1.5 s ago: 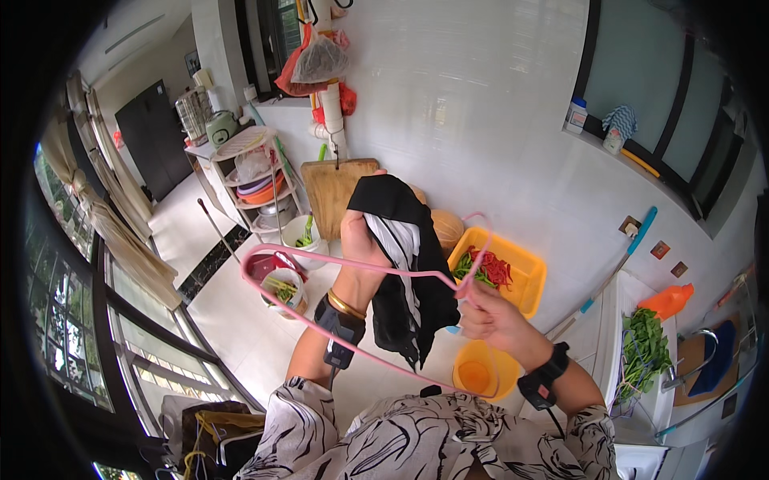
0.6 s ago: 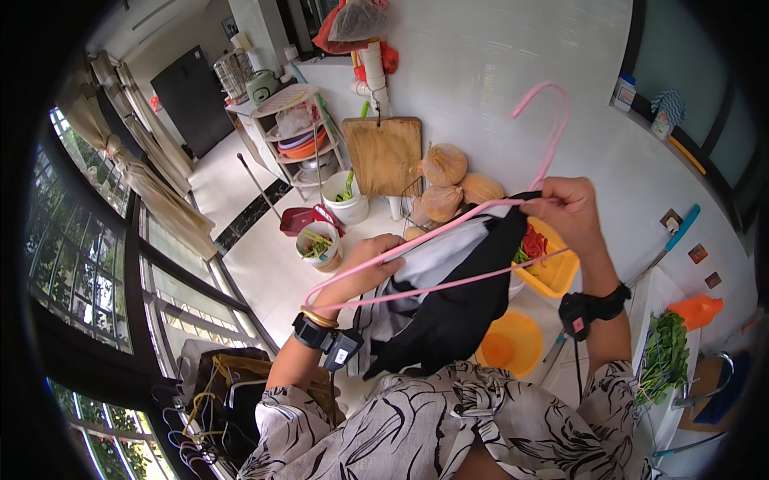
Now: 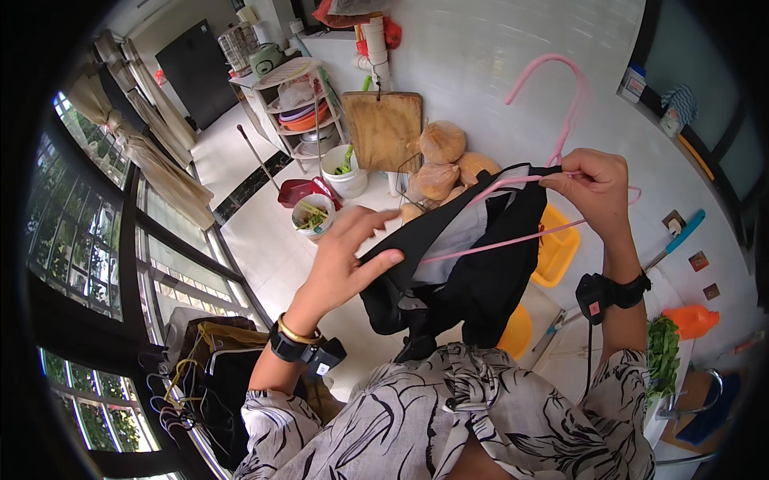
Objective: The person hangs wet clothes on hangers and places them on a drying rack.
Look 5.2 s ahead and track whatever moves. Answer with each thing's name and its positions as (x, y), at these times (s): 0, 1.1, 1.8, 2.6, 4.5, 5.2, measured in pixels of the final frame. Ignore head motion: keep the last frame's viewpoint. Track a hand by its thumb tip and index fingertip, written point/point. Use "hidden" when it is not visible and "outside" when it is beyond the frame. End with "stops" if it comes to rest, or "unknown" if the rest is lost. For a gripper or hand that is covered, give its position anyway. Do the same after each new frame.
black and white shorts: (463, 266) (288, 297) (267, 378) (244, 401) hidden hidden
pink hanger: (523, 204) (257, 241) (234, 346) (219, 409) hidden hidden
purple underwear: hidden hidden hidden hidden (562, 472) (514, 441)
left hand: (397, 247)/(384, 236) (203, 382)/(211, 397) (249, 448)/(252, 452) (254, 466)/(242, 473) (566, 451)/(567, 450) (548, 448)/(548, 449)
right hand: (539, 175)/(558, 174) (369, 154)/(363, 149) (258, 270)/(247, 263) (228, 325)/(219, 312) outside (516, 440)/(515, 447)

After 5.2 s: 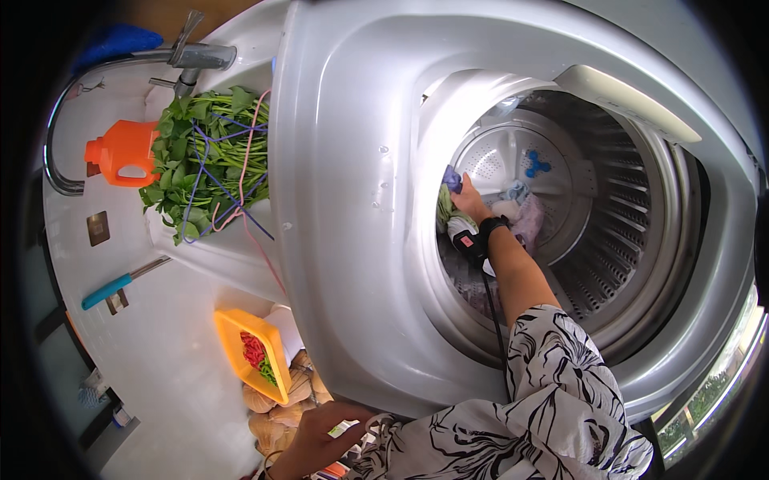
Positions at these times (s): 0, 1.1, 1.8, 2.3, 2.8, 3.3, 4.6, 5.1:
purple underwear: (452, 180) (304, 439) (254, 432) (251, 416) (297, 449) (290, 411) (298, 436) (290, 429)
pink hanger: (246, 192) (246, 192) (246, 192) (246, 192) (258, 182) (198, 232) (192, 232) (165, 308)
left hand: (362, 425)/(367, 412) (289, 457)/(261, 444) (247, 463)/(242, 465) (236, 465)/(227, 456) (260, 457)/(264, 444) (258, 452)/(258, 443) (273, 456)/(273, 452) (261, 453)/(261, 447)
right hand: (447, 190)/(460, 173) outside/(271, 479) (213, 453)/(207, 447) (204, 385)/(198, 376) (256, 211)/(249, 184) (174, 199)/(169, 175) (167, 196)/(163, 164) (149, 273)/(138, 268)

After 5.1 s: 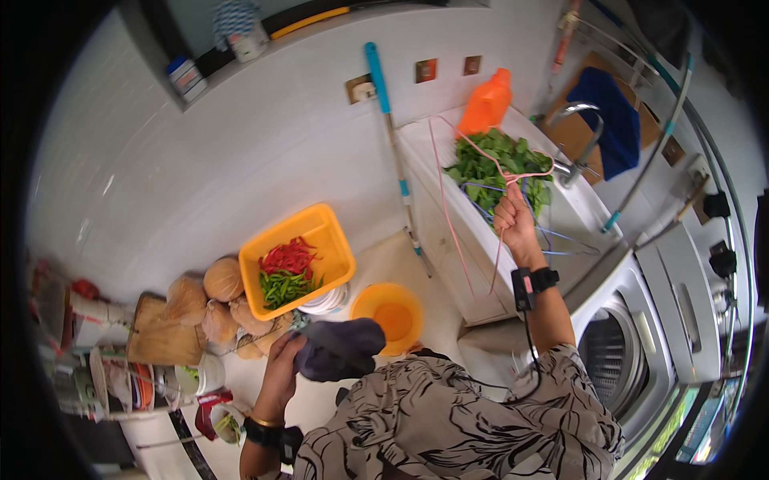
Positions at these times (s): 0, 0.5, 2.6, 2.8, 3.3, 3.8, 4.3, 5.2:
purple underwear: (339, 348) (316, 329) (230, 329) (255, 366) (184, 434) (190, 412) (231, 366) (244, 398)
pink hanger: (481, 198) (294, 268) (291, 218) (277, 219) (267, 228) (206, 321) (214, 336) (194, 364)
left hand: (301, 333)/(307, 329) (256, 280)/(283, 277) (163, 379)/(164, 361) (167, 388)/(170, 372) (126, 368)/(138, 368) (112, 362)/(122, 352) (164, 375)/(164, 352) (203, 414)/(198, 412)
right hand: (511, 188)/(510, 176) (341, 216)/(322, 217) (307, 205)/(300, 193) (316, 219)/(308, 204) (315, 170)/(291, 162) (273, 267)/(241, 272) (265, 292)/(265, 288) (201, 321)/(210, 312)

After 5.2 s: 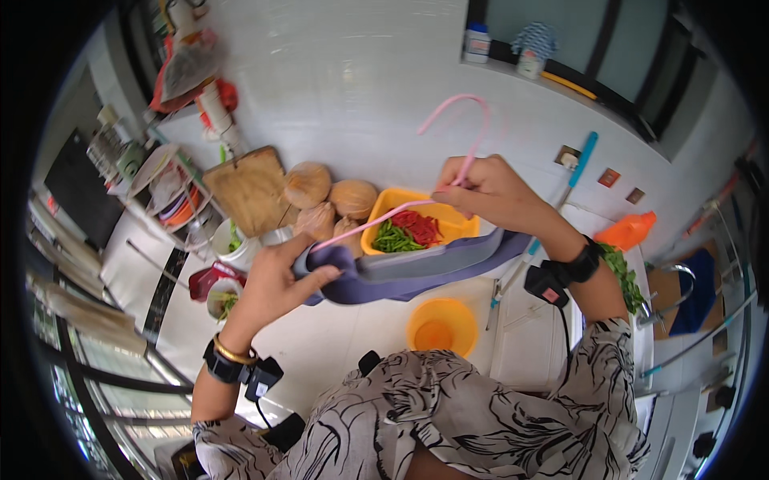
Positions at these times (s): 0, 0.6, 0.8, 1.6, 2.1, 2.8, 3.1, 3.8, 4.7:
purple underwear: (408, 274) (411, 260) (396, 260) (217, 408) outside outside outside hidden hidden
pink hanger: (433, 210) (376, 187) (344, 183) (169, 410) outside outside outside hidden hidden
left hand: (326, 258)/(311, 254) (249, 231)/(251, 247) (224, 247)/(229, 263) outside/(228, 476) outside outside outside (273, 296)/(274, 295) (583, 405)/(583, 404)
right hand: (447, 193)/(447, 196) (514, 230)/(502, 193) (519, 187)/(507, 177) (219, 250)/(203, 232) (153, 423)/(165, 428) (175, 454)/(184, 459) (174, 434)/(182, 435) (549, 262)/(543, 254) (572, 465)/(576, 458)

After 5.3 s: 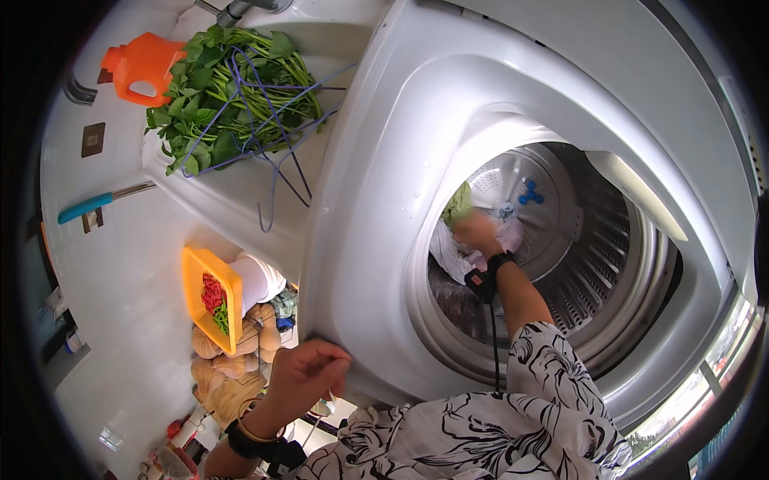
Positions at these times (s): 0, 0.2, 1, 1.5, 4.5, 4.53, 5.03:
white printed garment: (448, 252) (449, 254) (489, 420) outside (207, 477) stops
green garment with yellow print: (458, 204) (458, 204) (496, 278) (383, 310) (382, 303) stops
left hand: (341, 360)/(345, 357) (343, 357)/(346, 354) (360, 378)/(378, 351) (246, 422)/(266, 400) (188, 457)/(192, 458) (185, 458)/(189, 460) (193, 444)/(190, 445)
right hand: (459, 237)/(459, 223) (442, 239)/(446, 231) (606, 330)/(556, 279) (441, 444)/(486, 456) (179, 400)/(170, 381) (179, 403)/(169, 383) (184, 440)/(190, 430)

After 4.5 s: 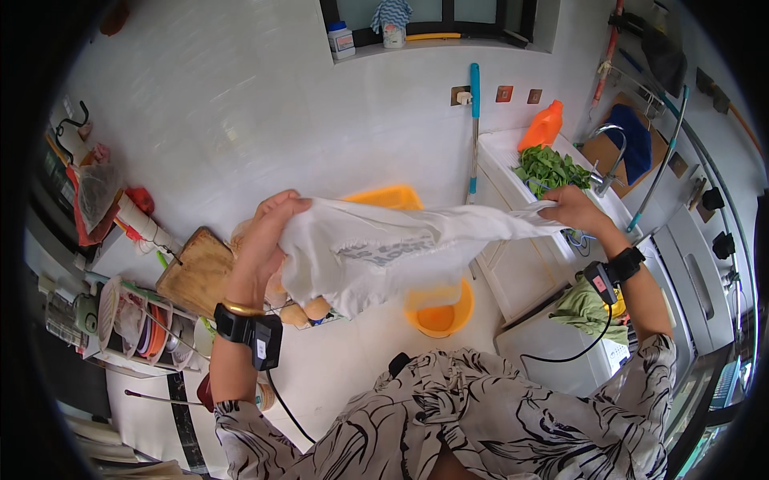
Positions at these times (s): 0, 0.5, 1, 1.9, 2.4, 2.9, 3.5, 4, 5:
white printed garment: (390, 250) (384, 263) (447, 208) (435, 260) (439, 247) (439, 262) (427, 255) (407, 281) (400, 261)
light blue hanger: (569, 218) (569, 218) (569, 218) (578, 220) (580, 159) (574, 188) (556, 183) (562, 202) (473, 248)
left hand: (302, 203)/(298, 211) (328, 224)/(324, 217) (381, 183)/(394, 182) (395, 224)/(395, 226) (393, 223)/(396, 223) (393, 237)/(397, 239) (390, 231)/(391, 224) (369, 258)/(367, 249) (388, 229)/(384, 224)
right hand: (543, 216)/(544, 208) (413, 207)/(402, 219) (486, 250)/(480, 247) (593, 201)/(595, 206) (623, 158)/(619, 163) (603, 178)/(600, 180) (574, 158)/(571, 159) (576, 199)/(580, 199) (490, 221)/(480, 226)

